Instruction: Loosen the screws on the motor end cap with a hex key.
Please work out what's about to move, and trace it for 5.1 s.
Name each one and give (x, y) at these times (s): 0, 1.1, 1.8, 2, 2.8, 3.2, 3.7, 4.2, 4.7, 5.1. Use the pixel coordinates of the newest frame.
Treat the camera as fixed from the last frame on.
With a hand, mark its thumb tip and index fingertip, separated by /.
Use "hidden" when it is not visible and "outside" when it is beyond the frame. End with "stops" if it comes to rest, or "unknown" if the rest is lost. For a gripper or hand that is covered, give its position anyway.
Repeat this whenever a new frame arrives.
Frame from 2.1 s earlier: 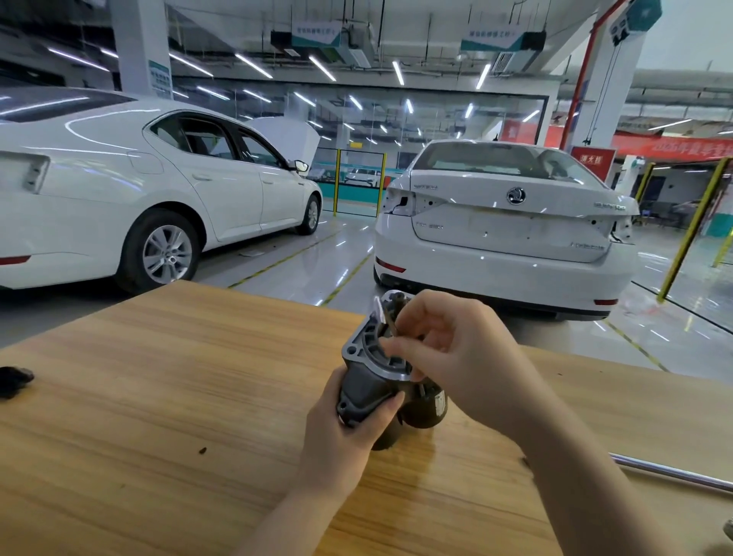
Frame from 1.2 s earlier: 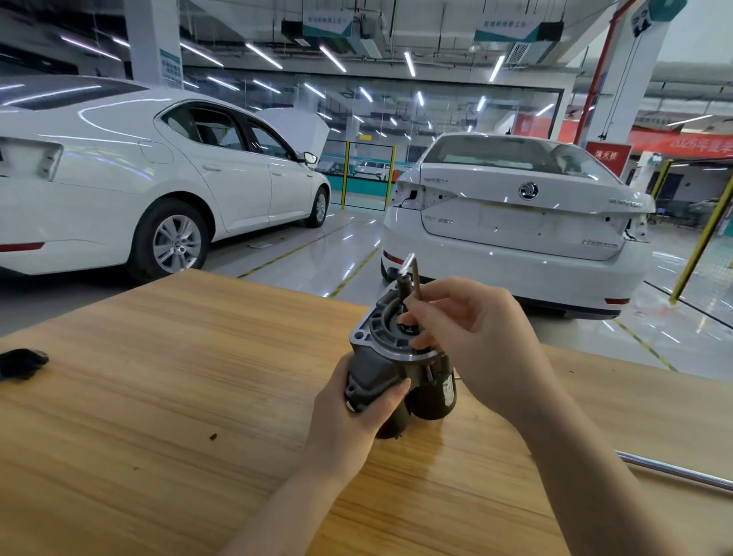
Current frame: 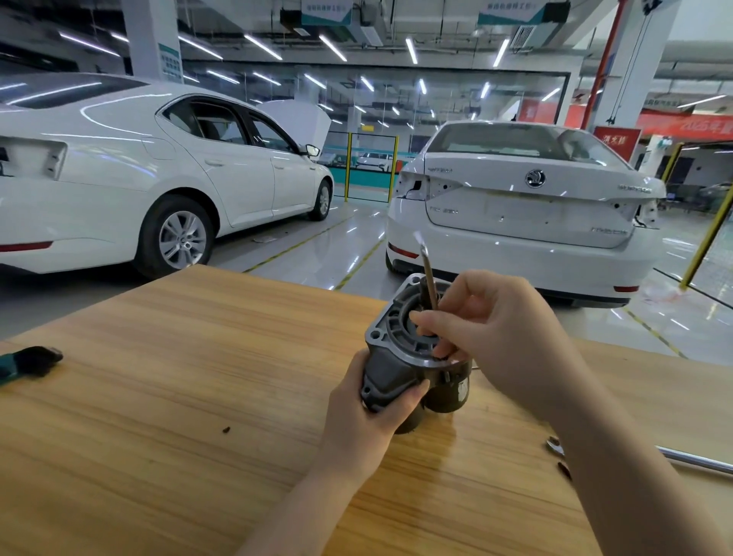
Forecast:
L-shaped metal hex key: (431, 283) (446, 283) (432, 279) (446, 275) (427, 273) (430, 285) (429, 280) (450, 272) (451, 268) (454, 275)
right hand: (405, 312)/(430, 316) (419, 301)/(436, 308) (418, 303)/(418, 311) (410, 297)/(437, 299) (417, 285)/(416, 298) (403, 295)/(425, 310) (400, 296)/(435, 311) (410, 289)/(441, 293) (430, 292)/(412, 288) (417, 298)/(448, 310)

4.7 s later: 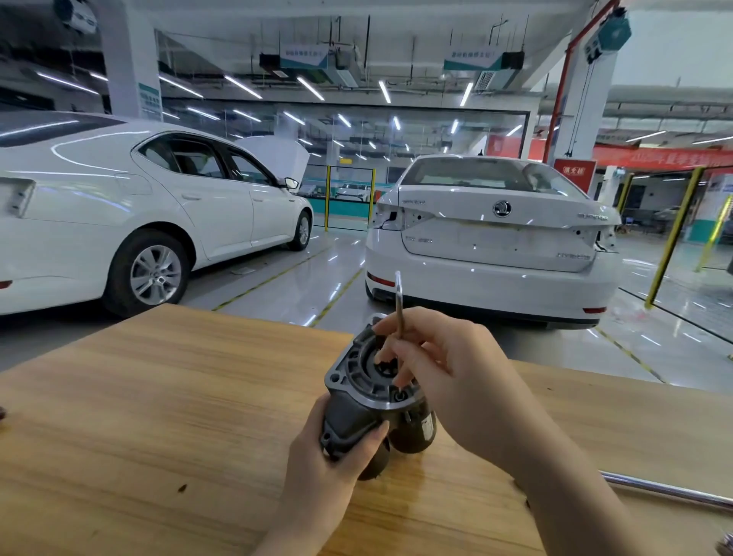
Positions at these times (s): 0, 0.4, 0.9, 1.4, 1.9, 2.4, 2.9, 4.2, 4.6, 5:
L-shaped metal hex key: (400, 314) (402, 321) (395, 317) (383, 323) (382, 322) (400, 331) (382, 317) (401, 323) (388, 314) (381, 323)
left hand: (387, 441)/(363, 393) (385, 437)/(363, 391) (379, 430)/(357, 386) (386, 441)/(362, 392) (386, 445)/(362, 394) (381, 439)/(359, 388) (388, 443)/(361, 391) (384, 441)/(358, 389) (375, 428)/(357, 388) (383, 439)/(361, 389)
right hand: (382, 338)/(362, 336) (369, 345)/(397, 357) (370, 326)/(391, 336) (360, 332)/(376, 344) (354, 338)/(373, 347) (358, 353)/(365, 357) (372, 338)/(379, 340) (363, 335)/(391, 337) (370, 339)/(369, 343) (357, 335)/(375, 342)

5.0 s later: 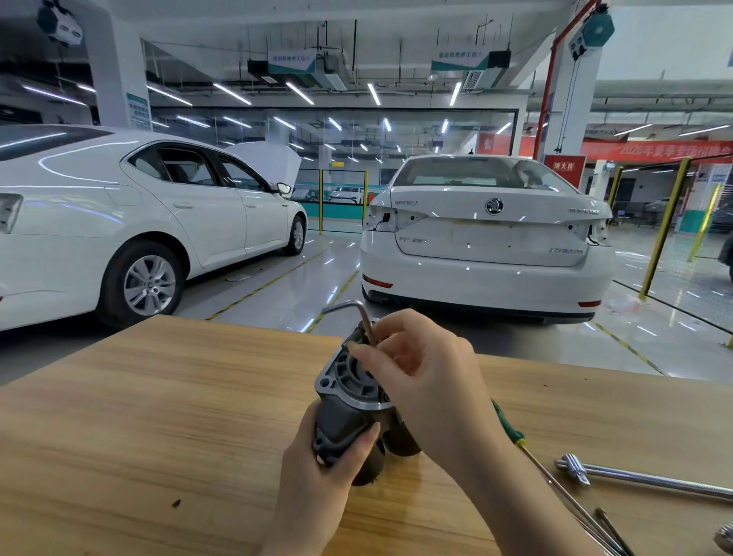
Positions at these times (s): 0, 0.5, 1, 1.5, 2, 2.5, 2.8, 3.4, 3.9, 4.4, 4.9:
L-shaped metal hex key: (369, 328) (380, 317) (369, 321) (375, 320) (377, 322) (382, 333) (392, 332) (386, 334) (390, 334) (385, 328) (395, 332)
right hand: (345, 341)/(363, 348) (364, 342)/(354, 344) (356, 353)/(343, 346) (354, 347)/(354, 346) (364, 346)/(347, 338) (364, 353)/(346, 348) (355, 351)/(383, 351) (355, 358)/(382, 358) (356, 353)/(369, 353) (368, 345)/(364, 363) (371, 348)/(365, 362)

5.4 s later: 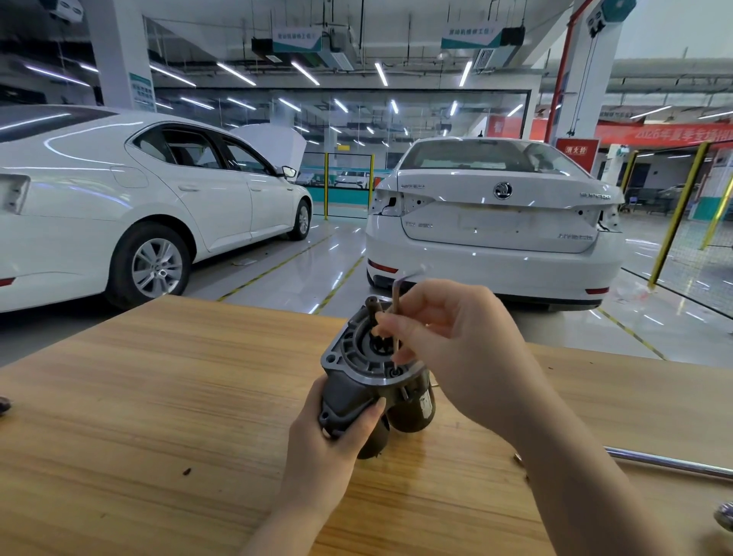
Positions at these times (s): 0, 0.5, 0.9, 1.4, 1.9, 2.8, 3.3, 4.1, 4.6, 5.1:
L-shaped metal hex key: (395, 304) (393, 307) (387, 295) (392, 299) (380, 300) (399, 304) (395, 297) (386, 302) (386, 293) (390, 305)
right hand: (370, 313)/(380, 325) (366, 311)/(385, 324) (353, 313)/(376, 317) (360, 307)/(372, 298) (357, 310)/(364, 306) (366, 307)/(387, 325) (362, 308)/(395, 325) (370, 309)/(372, 322) (371, 308)/(381, 323) (358, 322)/(384, 331)

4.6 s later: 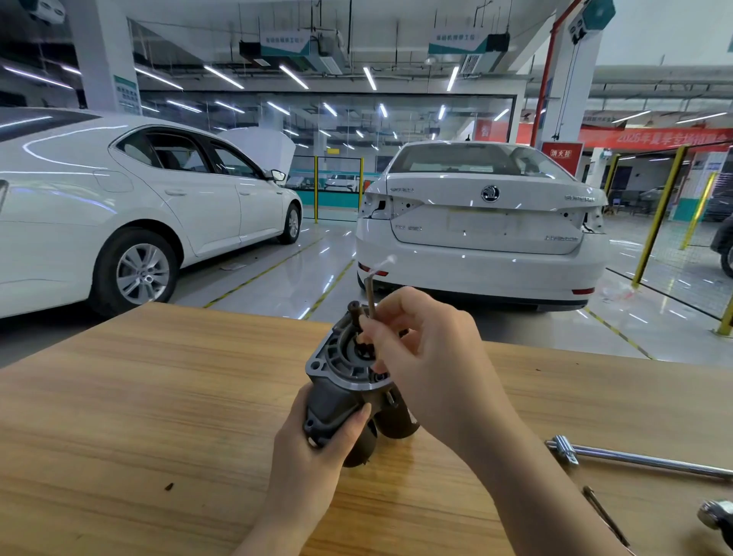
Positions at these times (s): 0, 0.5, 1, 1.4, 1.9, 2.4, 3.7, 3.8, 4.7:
L-shaped metal hex key: (371, 300) (375, 312) (375, 305) (361, 307) (362, 314) (372, 324) (366, 304) (361, 305) (381, 316)
right hand: (356, 316)/(366, 330) (342, 330)/(369, 339) (339, 324)/(370, 329) (350, 321)/(338, 328) (345, 325)/(353, 342) (339, 344)/(374, 353) (353, 328)/(345, 332) (342, 330)/(353, 330) (352, 336)/(353, 343)

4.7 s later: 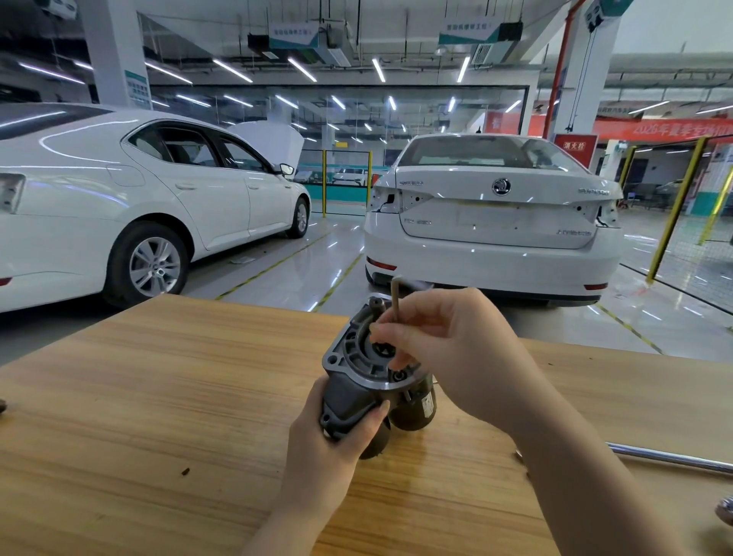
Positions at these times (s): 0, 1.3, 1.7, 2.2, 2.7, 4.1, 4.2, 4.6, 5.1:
right hand: (366, 325)/(367, 332) (369, 311)/(364, 325) (356, 331)/(395, 331) (358, 324)/(388, 320) (357, 329)/(385, 324) (366, 314)/(369, 313) (360, 320)/(381, 317) (368, 308)/(364, 321) (361, 327)/(365, 336)

